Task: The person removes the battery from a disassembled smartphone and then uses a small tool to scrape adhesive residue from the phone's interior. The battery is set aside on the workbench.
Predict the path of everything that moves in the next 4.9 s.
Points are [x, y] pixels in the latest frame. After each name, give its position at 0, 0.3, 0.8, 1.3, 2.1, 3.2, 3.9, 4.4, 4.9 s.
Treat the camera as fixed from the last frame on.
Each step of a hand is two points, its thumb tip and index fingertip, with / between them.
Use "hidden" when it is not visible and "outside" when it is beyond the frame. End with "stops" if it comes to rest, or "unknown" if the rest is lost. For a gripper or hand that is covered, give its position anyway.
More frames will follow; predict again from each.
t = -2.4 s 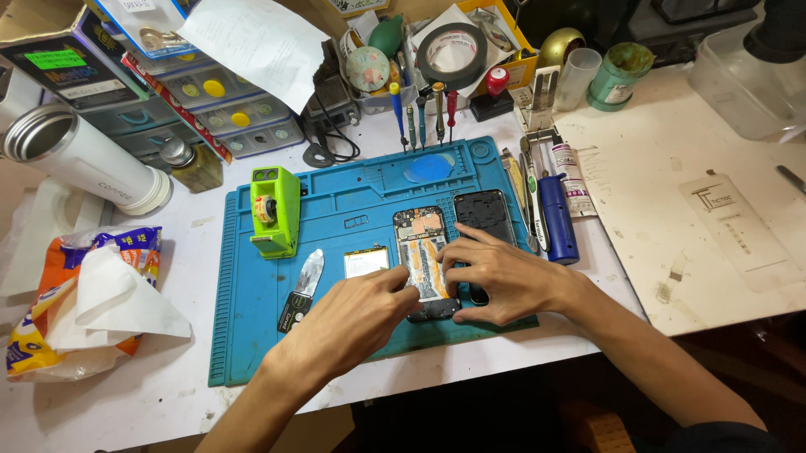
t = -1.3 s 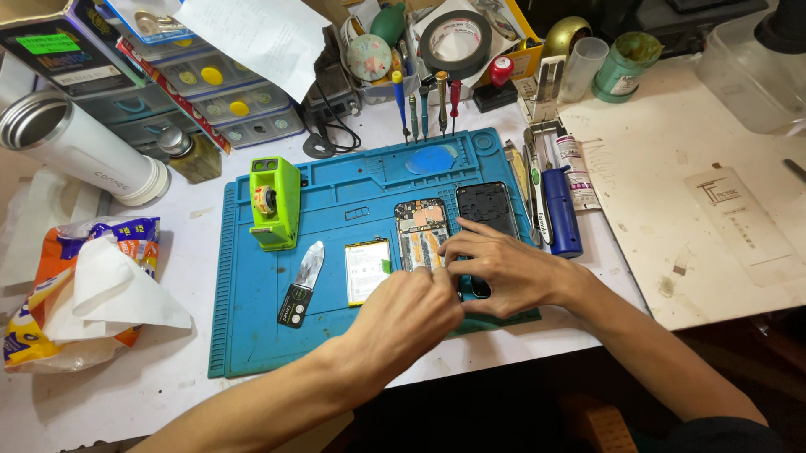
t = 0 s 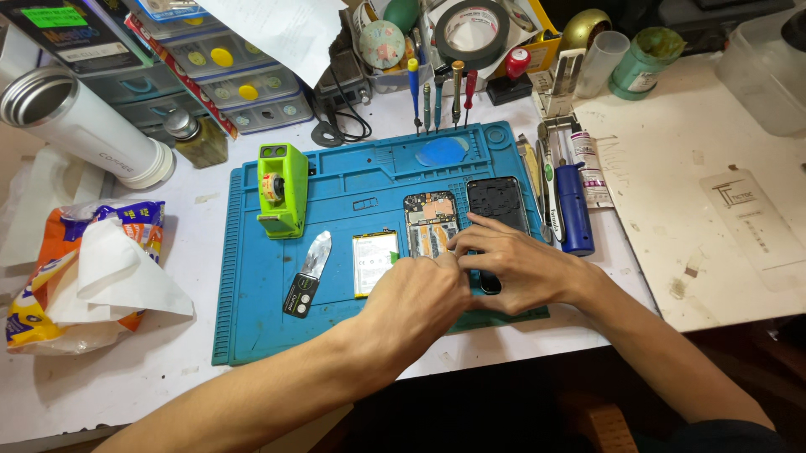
left hand: [425, 293]/[437, 285] [418, 294]/[441, 282] [374, 297]/[399, 293] [379, 284]/[408, 292] [386, 293]/[413, 286] [409, 298]/[440, 294] [429, 294]/[444, 283] [423, 298]/[446, 281] [414, 276]/[414, 277]

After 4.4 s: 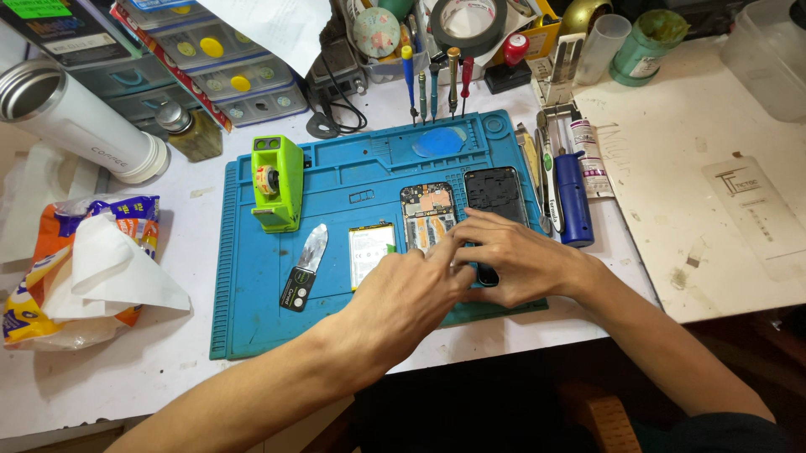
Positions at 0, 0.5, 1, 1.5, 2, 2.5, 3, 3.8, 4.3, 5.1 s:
small silver screwdriver: hidden hidden [402, 265] [404, 267] [407, 271] [386, 274] [389, 285] hidden hidden hidden
left hand: [418, 292]/[441, 275] [408, 271]/[408, 271] [405, 272]/[409, 264] [406, 274]/[408, 264] [411, 275]/[411, 268] [381, 269]/[380, 275] [379, 276]/[374, 290] [402, 281]/[419, 282] [390, 296]/[424, 281] [384, 303]/[428, 262]
right hand: [459, 297]/[466, 274] [461, 298]/[463, 276] [454, 274]/[459, 271] [453, 269]/[456, 269] [449, 269]/[444, 272] [457, 293]/[454, 269] [459, 294]/[462, 276] [459, 297]/[465, 273] [459, 296]/[464, 272] [461, 299]/[457, 266]

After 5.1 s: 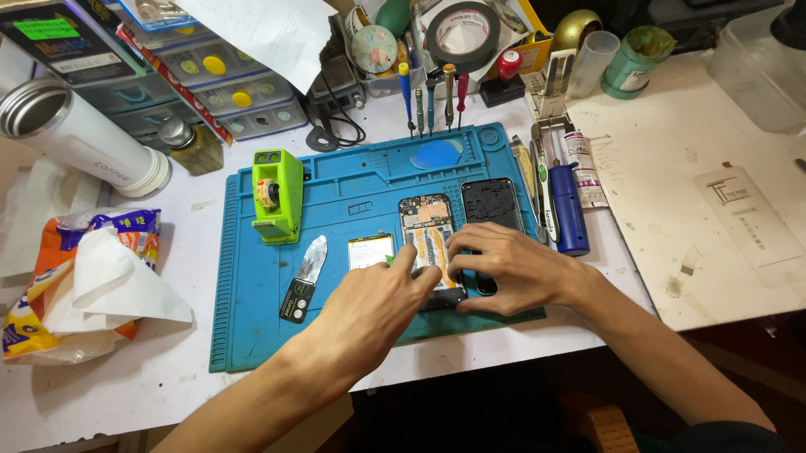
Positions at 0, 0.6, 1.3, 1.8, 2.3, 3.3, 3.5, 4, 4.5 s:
small silver screwdriver: hidden hidden [385, 273] [400, 275] [402, 277] hidden hidden hidden hidden
left hand: [382, 315]/[425, 274] [375, 321]/[425, 280] [379, 276]/[376, 275] [399, 281]/[404, 273] [400, 284]/[405, 276] [422, 287]/[419, 293] [420, 286]/[422, 296] [452, 289]/[468, 289] [452, 281]/[459, 285]
right hand: [458, 309]/[453, 277] [457, 312]/[452, 275] [452, 306]/[452, 279] [449, 284]/[451, 281] [452, 277]/[454, 278] [469, 278]/[459, 277] [470, 277]/[460, 277] [479, 278]/[470, 269] [477, 273]/[468, 264]

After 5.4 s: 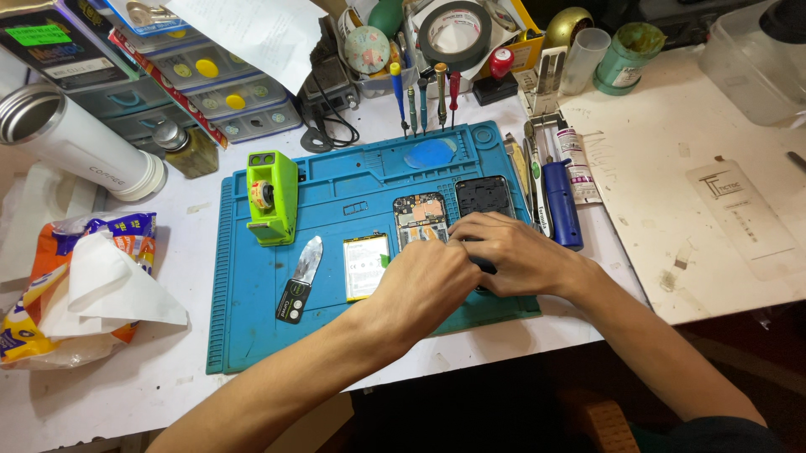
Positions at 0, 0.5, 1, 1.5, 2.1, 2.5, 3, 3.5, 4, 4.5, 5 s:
small silver screwdriver: hidden hidden hidden hidden [407, 266] [422, 290] [427, 290] [390, 270] [355, 321] [360, 316] [363, 312]
left hand: [437, 276]/[451, 268] [437, 282]/[457, 278] [430, 283]/[456, 267] [426, 290]/[459, 274] [408, 271]/[413, 264] [424, 296]/[420, 293] [423, 293]/[420, 294] [393, 275]/[394, 271] [359, 325]/[346, 326] [360, 321]/[348, 315] [360, 318]/[351, 313]
right hand: [470, 268]/[462, 261] [474, 268]/[463, 262] [475, 269]/[463, 262] [468, 267]/[460, 262] [458, 269]/[456, 263] [457, 270]/[455, 264] [457, 270]/[455, 263] [455, 276]/[450, 265] [450, 311]/[428, 277] [456, 311]/[428, 270] [454, 312]/[421, 243]

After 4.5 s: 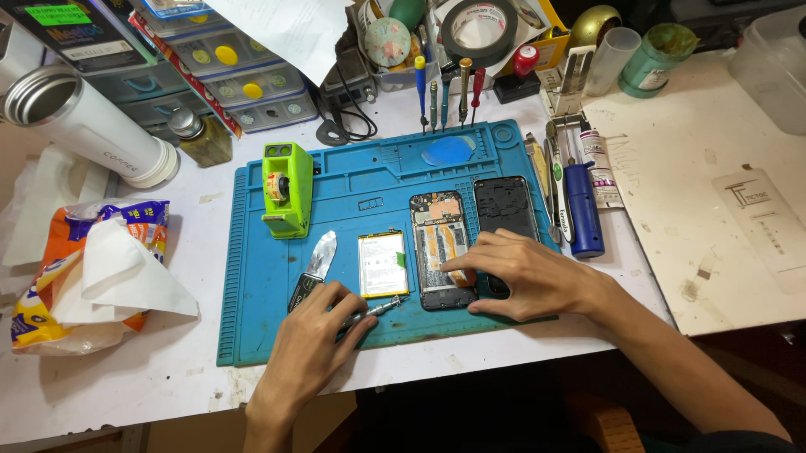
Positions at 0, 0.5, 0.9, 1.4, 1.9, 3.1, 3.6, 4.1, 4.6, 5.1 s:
right hand: [471, 312]/[444, 270] [468, 313]/[437, 241] [466, 311]/[437, 220] [465, 310]/[427, 236] [473, 307]/[416, 230] [477, 302]/[409, 231] [473, 306]/[409, 236] [479, 303]/[400, 241] [487, 294]/[397, 253] [472, 295]/[397, 247]

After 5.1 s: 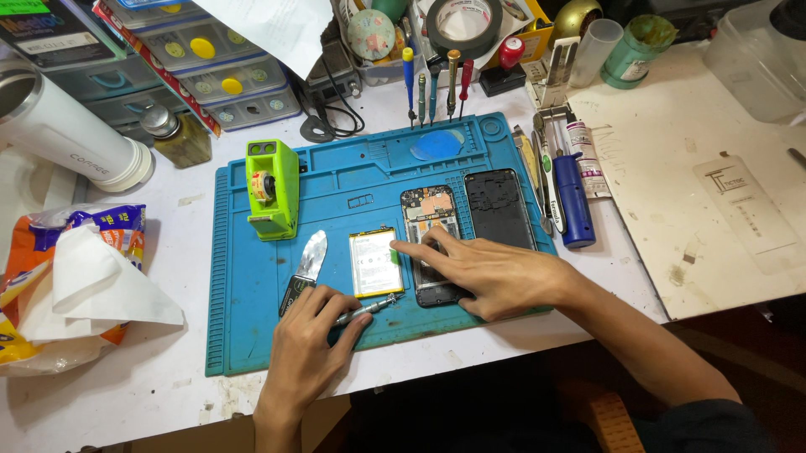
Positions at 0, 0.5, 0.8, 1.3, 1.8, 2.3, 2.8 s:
black plastic phone speaker cover: [440, 294] [440, 294] [440, 296] [444, 292] [440, 274] [433, 274] [419, 286]
left hand: [367, 315]/[357, 306] [366, 315]/[355, 308] [366, 315]/[356, 306] [366, 314]/[356, 307] [367, 315]/[356, 306] [363, 310]/[354, 288] [397, 298]/[391, 294]
right hand: [468, 290]/[391, 245] [462, 303]/[398, 240] [459, 290]/[405, 245] [466, 293]/[415, 253] [461, 266]/[425, 239] [457, 268]/[424, 243] [441, 285]/[429, 275]

